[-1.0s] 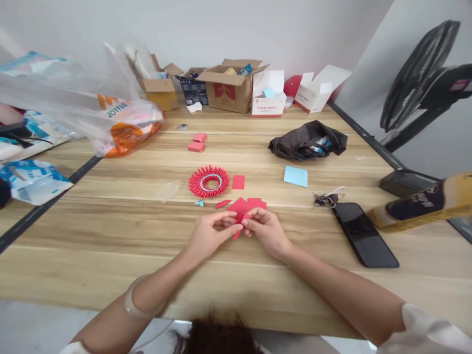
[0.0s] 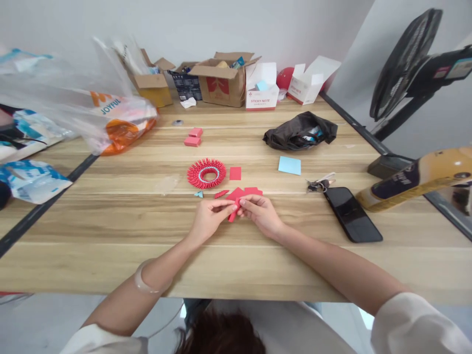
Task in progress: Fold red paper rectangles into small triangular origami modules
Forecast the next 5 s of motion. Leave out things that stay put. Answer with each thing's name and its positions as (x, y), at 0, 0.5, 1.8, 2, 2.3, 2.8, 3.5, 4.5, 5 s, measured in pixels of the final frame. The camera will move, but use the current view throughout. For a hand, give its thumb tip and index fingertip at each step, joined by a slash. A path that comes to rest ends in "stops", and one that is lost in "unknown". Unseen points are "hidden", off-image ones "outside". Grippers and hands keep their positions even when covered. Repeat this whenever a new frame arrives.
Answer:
small red paper rectangle: (235, 209) (234, 209) (232, 205) (233, 206) (233, 205) (233, 207) (234, 209) (232, 207) (230, 201)
left hand: (237, 208)/(238, 205) (236, 208)/(236, 203) (233, 208)/(234, 201) (232, 208)/(234, 202) (231, 207)/(233, 203) (232, 209)/(235, 206) (233, 209)/(234, 205) (233, 206)/(231, 203) (230, 203)/(226, 192)
right hand: (241, 202)/(239, 203) (239, 202)/(238, 203) (238, 202)/(235, 206) (238, 202)/(236, 206) (238, 202)/(236, 207) (239, 201)/(236, 207) (238, 201)/(239, 207) (231, 211)/(232, 219) (234, 206)/(234, 213)

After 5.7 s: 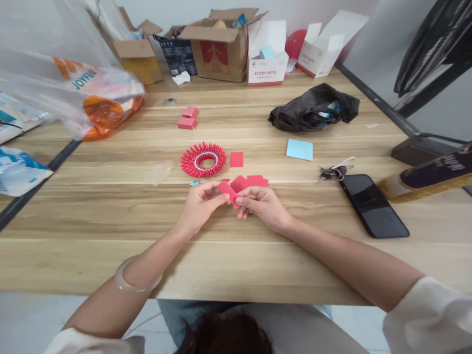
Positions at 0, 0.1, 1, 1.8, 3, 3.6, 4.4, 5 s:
left hand: (233, 197)/(232, 189) (233, 196)/(232, 188) (236, 198)/(233, 201) (234, 197)/(231, 199) (236, 199)/(233, 199) (236, 199)/(233, 200) stops
right hand: (236, 200)/(236, 203) (236, 200)/(236, 202) (235, 200)/(237, 207) (240, 191)/(246, 199) (237, 197)/(238, 204) (236, 198)/(238, 204) stops

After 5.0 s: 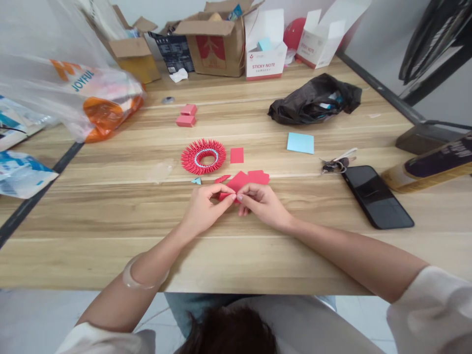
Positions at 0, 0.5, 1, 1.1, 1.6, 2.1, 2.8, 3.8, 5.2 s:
left hand: (235, 197)/(236, 198) (235, 197)/(236, 199) (236, 197)/(236, 200) (236, 198)/(236, 200) (234, 198)/(237, 200) (234, 199)/(237, 203) (233, 202)/(235, 205) stops

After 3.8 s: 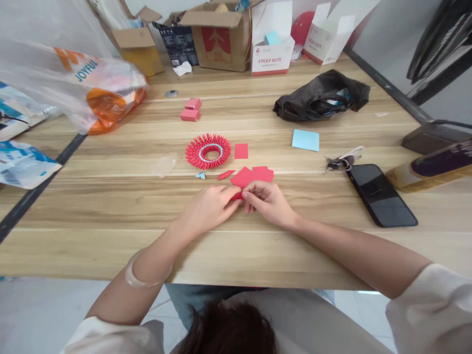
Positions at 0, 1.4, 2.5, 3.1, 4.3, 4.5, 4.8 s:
small red paper rectangle: (237, 197) (238, 193) (237, 190) (235, 194) (232, 202) (232, 205) (232, 206)
left hand: (239, 202)/(240, 198) (238, 199)/(240, 196) (224, 191)/(224, 193) (222, 192)/(225, 191) (225, 194)/(226, 194) unknown
right hand: (241, 193)/(245, 200) (242, 191)/(245, 198) (244, 187)/(247, 196) (242, 193)/(245, 198) (241, 202)/(242, 206) stops

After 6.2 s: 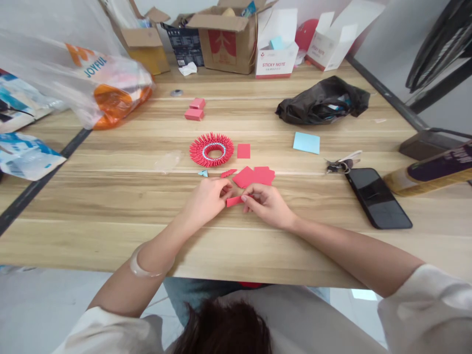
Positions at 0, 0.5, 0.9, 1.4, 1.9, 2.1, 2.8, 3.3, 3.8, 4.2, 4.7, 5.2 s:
small red paper rectangle: (235, 201) (237, 193) (245, 192) (241, 197) (242, 192) (243, 191) stops
left hand: (236, 196)/(234, 197) (242, 201)/(242, 198) (237, 191)/(237, 199) (242, 193)/(240, 202) (243, 204)/(245, 196) (242, 196)/(243, 192) (243, 194)/(242, 194) (243, 196)/(245, 192) (244, 196)/(246, 196) (244, 197)/(244, 196) (245, 197)/(244, 201) (246, 198)/(245, 202)
right hand: (242, 198)/(243, 202) (244, 192)/(244, 196) (247, 187)/(243, 198) (242, 195)/(241, 195) (245, 188)/(247, 193) (245, 188)/(247, 193) (244, 192)/(245, 193) (244, 191)/(245, 192) (243, 194)/(243, 193) (243, 194)/(242, 193) (242, 196)/(242, 196) (242, 198)/(242, 197)

